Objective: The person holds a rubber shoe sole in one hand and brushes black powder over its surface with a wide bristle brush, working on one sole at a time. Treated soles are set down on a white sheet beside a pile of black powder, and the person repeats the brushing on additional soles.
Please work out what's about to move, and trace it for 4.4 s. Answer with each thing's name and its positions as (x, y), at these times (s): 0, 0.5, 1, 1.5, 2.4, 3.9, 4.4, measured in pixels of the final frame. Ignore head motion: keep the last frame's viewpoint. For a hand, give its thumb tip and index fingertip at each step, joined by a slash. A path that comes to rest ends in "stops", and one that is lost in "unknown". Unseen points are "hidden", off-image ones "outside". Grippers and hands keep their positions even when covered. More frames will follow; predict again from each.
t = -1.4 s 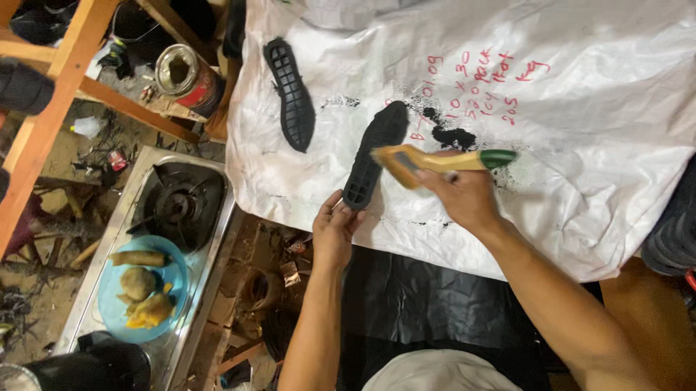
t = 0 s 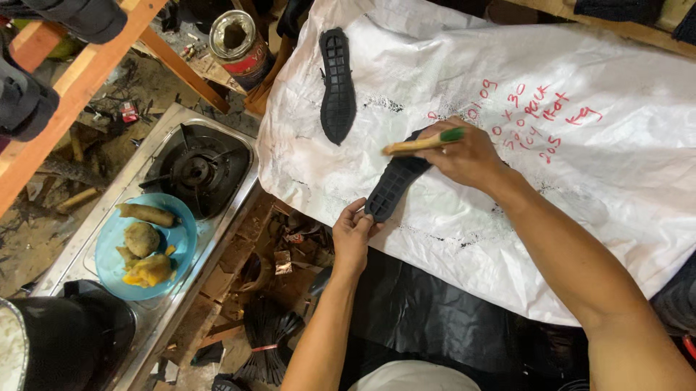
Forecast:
black rubber shoe sole: (402, 172) (413, 158) (409, 181) (406, 177) (413, 172) (402, 150) (397, 165)
wide brush with green-tipped wooden handle: (421, 143) (495, 112) (458, 148) (419, 168) (487, 116) (411, 156) (414, 149)
left hand: (368, 215)/(366, 201) (376, 196)/(371, 182) (370, 208)/(374, 207) (374, 206)/(375, 203) (383, 214)/(376, 187) (369, 209)/(376, 195) (369, 207)/(374, 194)
right hand: (427, 143)/(435, 135) (477, 123)/(483, 115) (438, 162)/(441, 156) (414, 172)/(425, 169) (467, 125)/(476, 119) (408, 161)/(413, 150) (400, 163)/(410, 163)

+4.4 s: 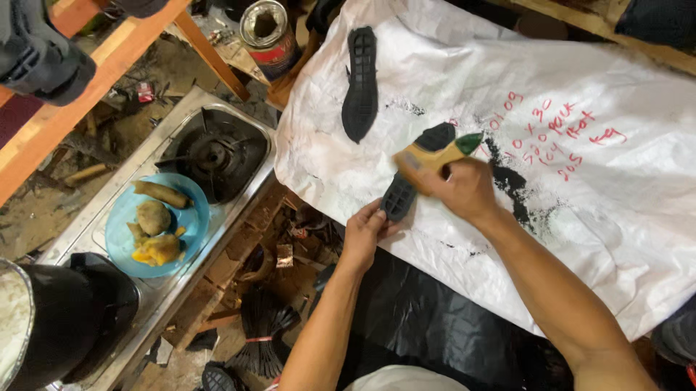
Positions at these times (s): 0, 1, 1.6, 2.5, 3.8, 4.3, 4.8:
black rubber shoe sole: (413, 174) (414, 170) (414, 167) (415, 162) (389, 156) (396, 154) (410, 166)
wide brush with green-tipped wooden handle: (435, 160) (447, 158) (502, 120) (448, 183) (481, 179) (425, 182) (411, 184)
left hand: (382, 213)/(387, 200) (377, 209)/(383, 198) (384, 217)/(374, 189) (385, 207)/(389, 197) (363, 201)/(369, 200) (367, 202)/(367, 190) (375, 215)/(374, 201)
right hand: (420, 173)/(429, 173) (442, 169)/(436, 160) (488, 129)/(496, 122) (436, 193)/(437, 184) (458, 189)/(461, 182) (415, 189)/(423, 186) (405, 190)/(411, 181)

